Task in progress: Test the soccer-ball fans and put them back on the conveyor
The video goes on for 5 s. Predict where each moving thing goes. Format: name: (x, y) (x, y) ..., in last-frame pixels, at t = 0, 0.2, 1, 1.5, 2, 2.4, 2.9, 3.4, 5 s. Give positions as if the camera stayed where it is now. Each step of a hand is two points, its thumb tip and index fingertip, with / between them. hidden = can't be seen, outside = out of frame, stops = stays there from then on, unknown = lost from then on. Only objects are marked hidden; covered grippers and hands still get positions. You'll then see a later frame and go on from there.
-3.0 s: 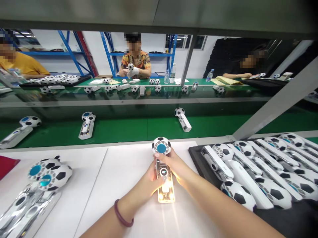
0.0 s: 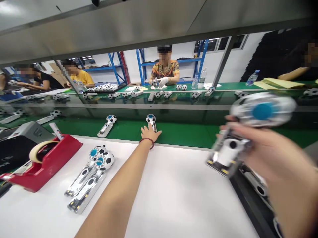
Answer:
soccer-ball handheld fan: (243, 132) (194, 127) (295, 134) stops
soccer-ball handheld fan: (152, 123) (154, 123) (204, 160) (196, 158) (192, 159) (196, 164) (199, 164) (200, 165) (195, 169)
left hand: (161, 132)/(152, 123) (160, 134)/(155, 124) (190, 169)/(176, 148) (194, 172)/(185, 152) (193, 173)/(188, 159) (195, 181)/(190, 160) (197, 182)/(191, 160) (197, 182)/(189, 158) (195, 188)/(192, 168)
right hand: (226, 123)/(223, 120) (190, 123)/(194, 116) (191, 149)/(195, 132) (188, 153)/(182, 139) (187, 149)/(186, 137) (191, 146)/(191, 142) (190, 147)/(192, 142) (191, 147)/(191, 141) (182, 159)/(176, 156)

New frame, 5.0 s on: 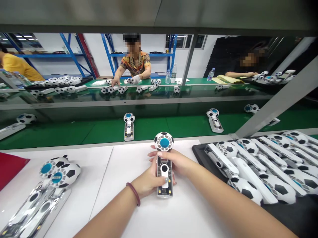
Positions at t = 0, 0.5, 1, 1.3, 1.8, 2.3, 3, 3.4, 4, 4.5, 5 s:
soccer-ball handheld fan: (164, 165) (174, 130) (181, 106) (166, 115) (176, 116) stops
soccer-ball handheld fan: (129, 126) (129, 126) (141, 127) (144, 129) (157, 166) (161, 167) stops
left hand: (169, 179)/(167, 160) (148, 149)/(151, 146) (143, 128)/(140, 127) (150, 130)/(150, 132) (165, 170)/(159, 162) (167, 175)/(163, 162) (167, 177)/(163, 162) (168, 176)/(164, 162) (167, 181)/(163, 163) stops

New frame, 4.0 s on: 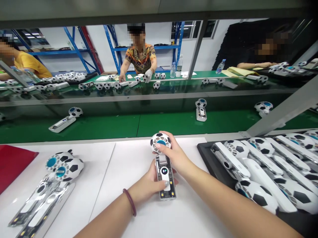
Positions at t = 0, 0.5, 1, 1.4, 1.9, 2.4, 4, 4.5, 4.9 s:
left hand: (170, 180)/(166, 161) (170, 181)/(167, 162) (170, 181)/(167, 161) (168, 181)/(167, 161) (170, 181)/(167, 161) (169, 182)/(167, 163) (159, 168)/(164, 159) (161, 172)/(165, 162) (161, 170)/(165, 162)

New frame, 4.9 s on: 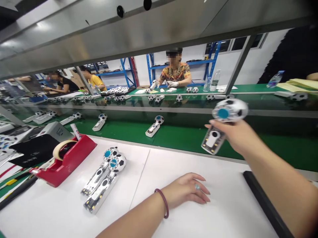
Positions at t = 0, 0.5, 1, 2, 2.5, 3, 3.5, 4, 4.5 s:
soccer-ball handheld fan: hidden (212, 129) (258, 136) stops
soccer-ball handheld fan: (155, 126) (165, 125) (186, 132) (245, 180) (245, 186) (242, 186) (242, 186) (240, 185) (239, 189)
left hand: (203, 189)/(204, 182) (169, 134)/(169, 132) (180, 137)/(181, 141) (214, 189)/(205, 177) (218, 199)/(208, 179) (217, 197)/(209, 179) (217, 201)/(207, 177) (218, 201)/(206, 178) (220, 208)/(209, 184)

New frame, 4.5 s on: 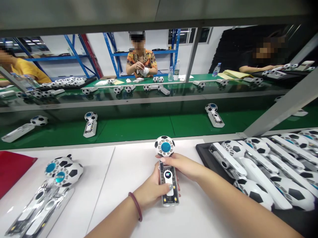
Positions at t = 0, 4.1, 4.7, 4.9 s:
soccer-ball handheld fan: (167, 171) (268, 109) stops
soccer-ball handheld fan: (90, 124) (154, 154) (166, 166) (168, 167)
left hand: (175, 184)/(169, 165) (136, 128)/(136, 124) (170, 140)/(160, 128) (172, 141)/(161, 128)
right hand: (160, 159)/(161, 166) (165, 191)/(169, 152) (164, 179)/(159, 160) (165, 179)/(159, 160)

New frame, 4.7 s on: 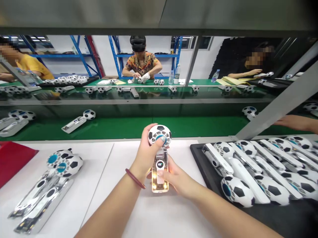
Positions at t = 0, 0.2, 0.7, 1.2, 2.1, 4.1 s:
soccer-ball handheld fan: (160, 159) (161, 160) (161, 159) (162, 160) (161, 160) (173, 115)
left hand: (165, 137)/(157, 127) (166, 137)/(158, 127) (167, 138)/(159, 127) (167, 137)/(159, 127) (160, 131)/(159, 127) unknown
right hand: (158, 170)/(154, 156) (158, 171)/(155, 156) (159, 171)/(154, 155) (159, 173)/(155, 157) (159, 179)/(157, 158) (169, 112)/(178, 103)

